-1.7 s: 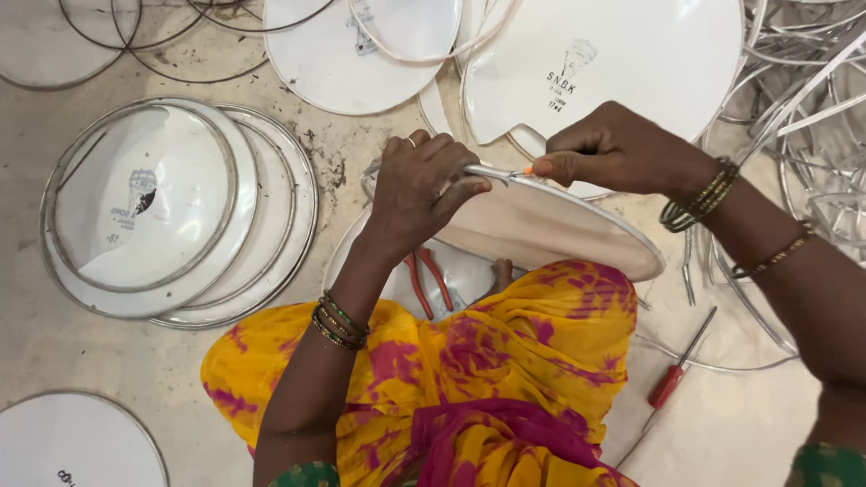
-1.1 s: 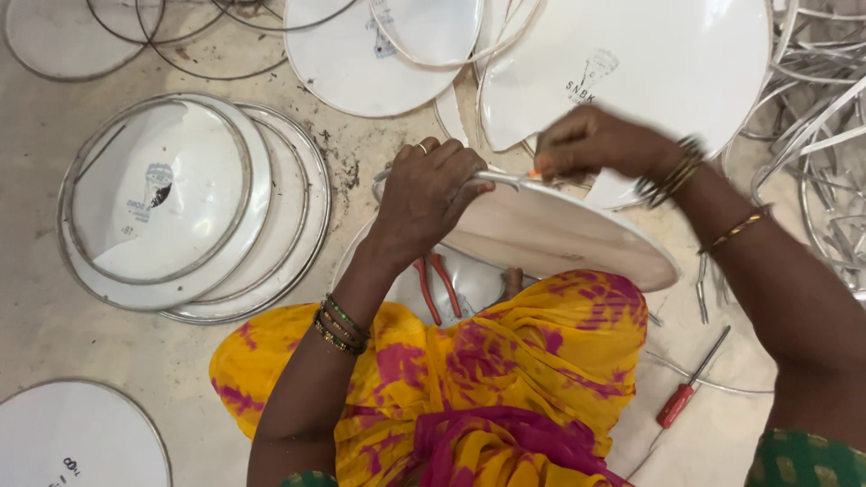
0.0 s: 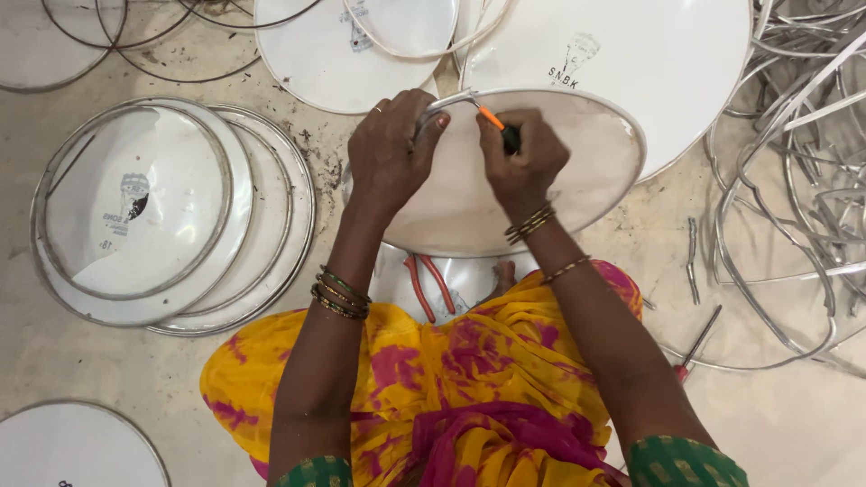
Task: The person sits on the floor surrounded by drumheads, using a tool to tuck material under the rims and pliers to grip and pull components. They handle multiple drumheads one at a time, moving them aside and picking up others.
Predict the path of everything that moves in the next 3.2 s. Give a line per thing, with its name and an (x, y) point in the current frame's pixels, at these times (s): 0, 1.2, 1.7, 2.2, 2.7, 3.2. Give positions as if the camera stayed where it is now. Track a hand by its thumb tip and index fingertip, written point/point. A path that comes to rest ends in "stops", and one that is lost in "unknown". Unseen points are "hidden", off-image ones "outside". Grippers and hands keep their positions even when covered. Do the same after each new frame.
small white drumhead: (492, 173) (480, 187) (495, 192) (473, 191) (483, 201) (492, 214)
green and orange screwdriver: (505, 131) (585, 95) (534, 213) (562, 208) (524, 210) (525, 233)
short bent metal rim strip: (444, 103) (408, 166) (517, 255) (477, 251) (492, 237) (502, 238)
left hand: (445, 114)/(430, 109) (403, 195)/(398, 171) (453, 220)/(461, 165) (483, 107)/(449, 54) (494, 102)/(468, 58) (506, 102)/(472, 60)
right hand: (481, 115)/(499, 123) (642, 99)/(620, 99) (560, 197)/(546, 204) (578, 197)/(573, 199) (503, 198)/(514, 194) (485, 224)/(503, 222)

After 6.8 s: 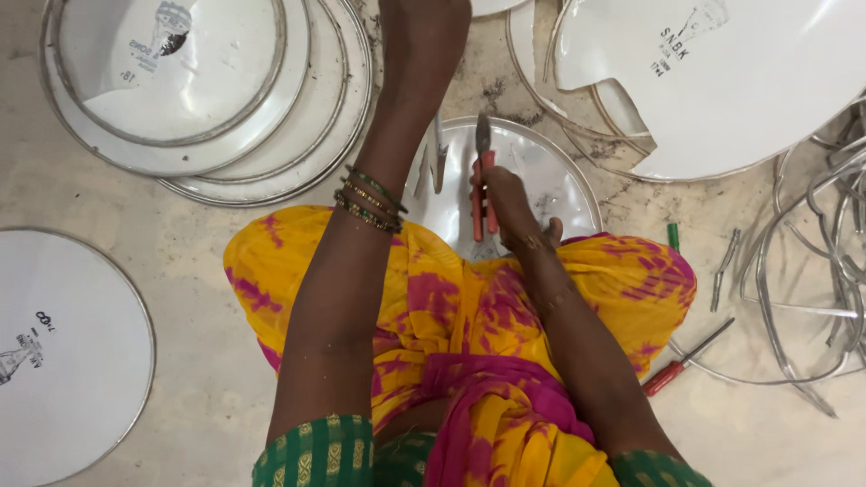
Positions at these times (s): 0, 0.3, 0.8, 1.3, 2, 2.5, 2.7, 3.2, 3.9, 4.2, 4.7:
small white drumhead: (436, 122) (427, 125) (422, 137) hidden hidden hidden hidden hidden (436, 36) (431, 42) hidden
red-handled pliers: (483, 173) (511, 232) (463, 257) (452, 241) (454, 249) (470, 216) (472, 213) (466, 215) (449, 223) (450, 224) (464, 211)
left hand: outside outside/(427, 0) outside/(419, 6) (423, 1)/(411, 7) (451, 31)/(421, 9) (460, 1)/(466, 18) outside/(474, 9) outside outside outside outside
right hand: (485, 166)/(472, 181) (513, 264)/(498, 245) (490, 275)/(482, 287) (480, 251)/(474, 270) (461, 264)/(420, 241) (476, 230)/(460, 222) (476, 226)/(461, 222) (464, 231)/(455, 223) (460, 247)/(446, 223) (464, 246)/(452, 222) (469, 208)/(448, 211)

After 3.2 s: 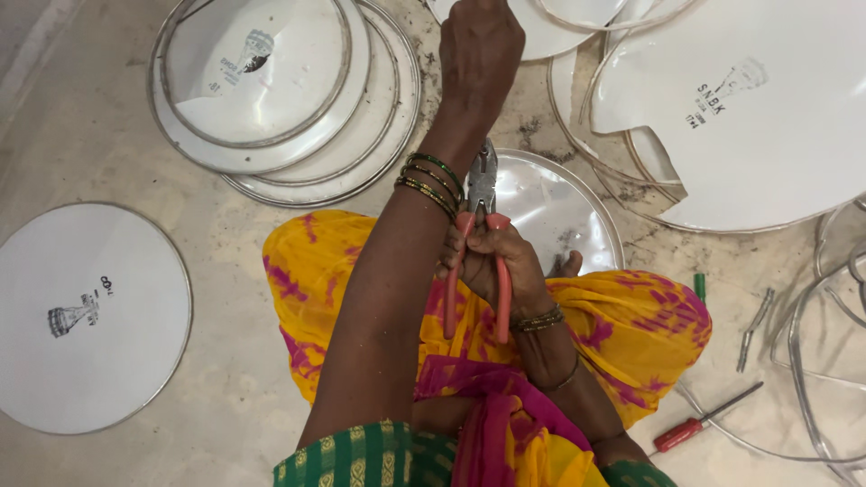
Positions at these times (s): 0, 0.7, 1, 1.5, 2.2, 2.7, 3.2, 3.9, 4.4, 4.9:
small white drumhead: hidden (472, 68) (467, 74) hidden hidden (481, 96) (409, 48) hidden hidden (453, 98)
red-handled pliers: (482, 227) (467, 234) (467, 234) (481, 221) (496, 211) (492, 219) (442, 255) (447, 249) (448, 244) (459, 235)
short bent metal rim strip: hidden hidden hidden hidden (496, 128) (491, 123) (429, 166) hidden hidden (443, 149)
left hand: (497, 1)/(498, 14) outside outside outside/(482, 12) outside/(510, 17) outside outside unknown
right hand: (476, 239)/(468, 231) (473, 256)/(462, 232) (476, 255)/(467, 231) (483, 219)/(464, 220) (487, 214)/(479, 208) (483, 217)/(466, 203) (431, 271)/(412, 257) (442, 274)/(404, 232) (443, 267)/(411, 224) (453, 236)/(425, 226)

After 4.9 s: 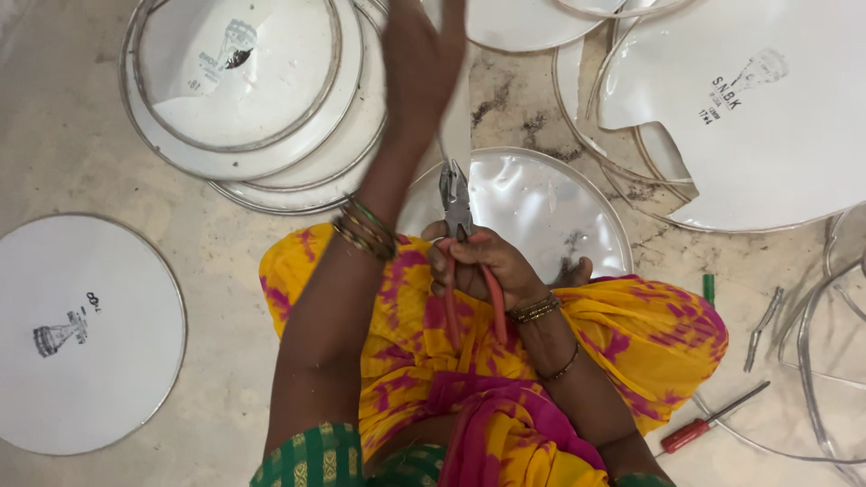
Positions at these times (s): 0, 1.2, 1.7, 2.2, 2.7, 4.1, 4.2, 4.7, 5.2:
small white drumhead: (453, 88) (454, 3) (454, 3) (454, 3) (454, 3) (454, 3) (454, 3) (454, 3) outside
red-handled pliers: (463, 246) (542, 205) (515, 241) (491, 227) stops
short bent metal rim strip: (444, 153) (577, 185) (557, 206) (544, 207) (540, 206) hidden hidden hidden hidden
left hand: outside (345, 45)/(326, 44) (340, 120)/(342, 117) (357, 130)/(361, 128) (362, 129)/(365, 127) (380, 137)/(383, 136) (396, 133)/(398, 132) (437, 119)/(442, 106) (425, 68)/(429, 61)
right hand: (457, 246)/(426, 234) (511, 233)/(516, 201) (504, 236)/(516, 217) (537, 219)/(542, 184) (554, 219)/(556, 212) (843, 195)/outside (748, 173)/(816, 141) (524, 190)/(529, 160) (537, 169)/(543, 142)

